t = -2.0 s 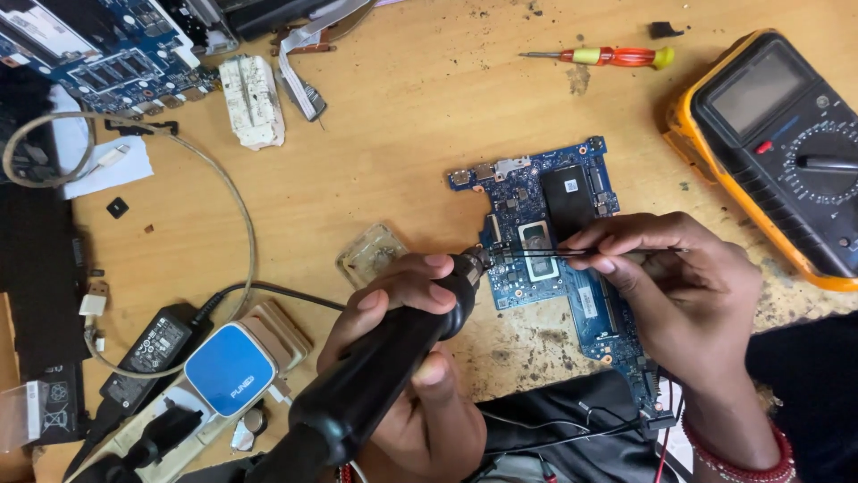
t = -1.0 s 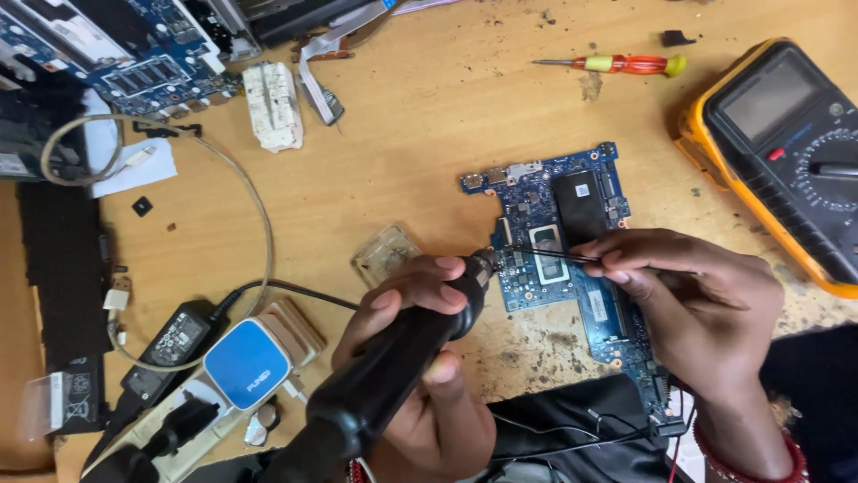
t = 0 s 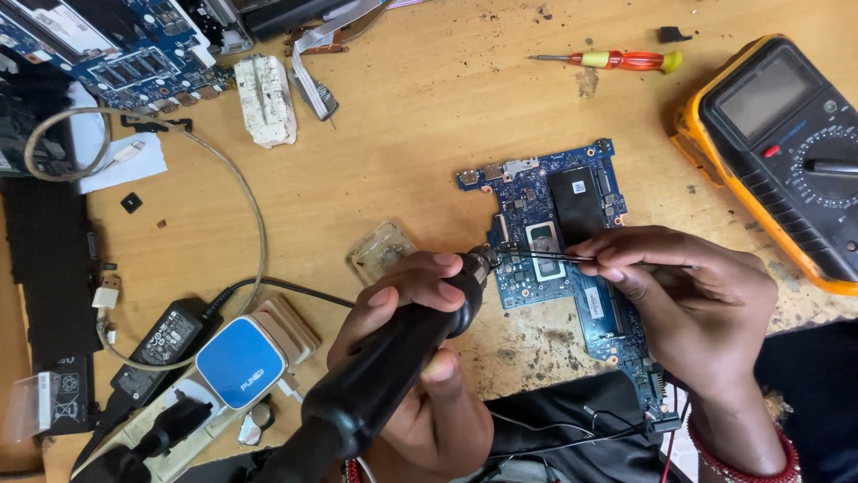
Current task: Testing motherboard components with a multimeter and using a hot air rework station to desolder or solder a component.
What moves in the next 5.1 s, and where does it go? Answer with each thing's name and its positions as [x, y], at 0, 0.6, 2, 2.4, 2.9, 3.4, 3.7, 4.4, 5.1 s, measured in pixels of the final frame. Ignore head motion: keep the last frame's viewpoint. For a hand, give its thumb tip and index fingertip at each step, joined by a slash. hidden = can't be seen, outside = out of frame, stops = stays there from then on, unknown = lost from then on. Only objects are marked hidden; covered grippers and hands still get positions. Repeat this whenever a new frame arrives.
black tweezers: [586, 259] [586, 258] [582, 266] [591, 259] [592, 259] [586, 268] [583, 269] [605, 256] [597, 256]

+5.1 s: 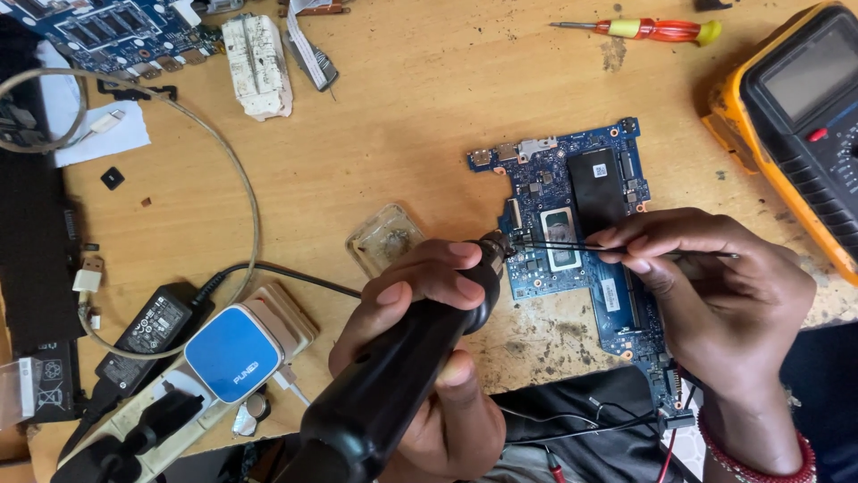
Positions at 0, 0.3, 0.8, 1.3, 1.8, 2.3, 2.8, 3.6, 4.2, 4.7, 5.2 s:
black tweezers: [618, 248] [617, 248] [617, 251] [620, 250] [619, 250] [620, 250] [618, 259] [605, 274] [609, 274] [626, 251] [623, 249]
right hand: [631, 255]/[635, 253] [629, 254]/[634, 255] [631, 254]/[633, 257] [631, 255]/[631, 255] [630, 253]/[630, 255] [630, 255]/[631, 255] [623, 267]/[626, 267] [615, 281]/[617, 280] [619, 279]/[622, 278] [637, 248]/[640, 257] [634, 249]/[634, 256]

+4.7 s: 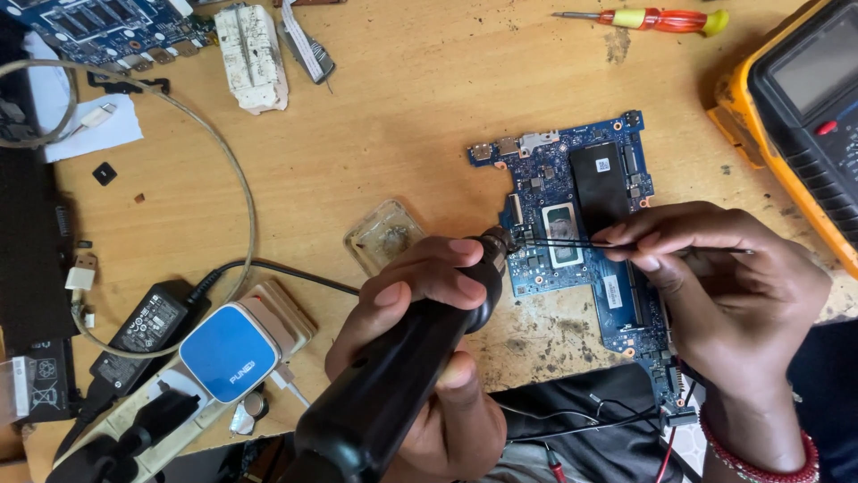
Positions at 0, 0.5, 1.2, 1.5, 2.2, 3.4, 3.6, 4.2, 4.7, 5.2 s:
black hot air gun: [394, 361] [402, 357] [402, 357] [403, 357] [398, 354] [400, 352] [400, 353] [403, 358] [407, 349] [406, 352]
black tweezers: [629, 246] [625, 243] [624, 244] [625, 243] [624, 243] [626, 243] [626, 243] [639, 221] [630, 232] [628, 233]
left hand: [448, 364]/[395, 294] [453, 358]/[408, 288] [454, 360]/[405, 286] [455, 359]/[405, 285] [452, 358]/[400, 288] [454, 355]/[402, 285] [453, 357]/[402, 285] [462, 358]/[408, 288] [461, 353]/[408, 283] [458, 355]/[410, 281]
right hand: [640, 242]/[643, 252] [637, 244]/[636, 250] [635, 242]/[638, 251] [634, 243]/[637, 251] [634, 243]/[636, 251] [634, 243]/[638, 249] [637, 242]/[638, 249] [637, 232]/[667, 219] [628, 240]/[653, 226] [626, 238]/[649, 227]

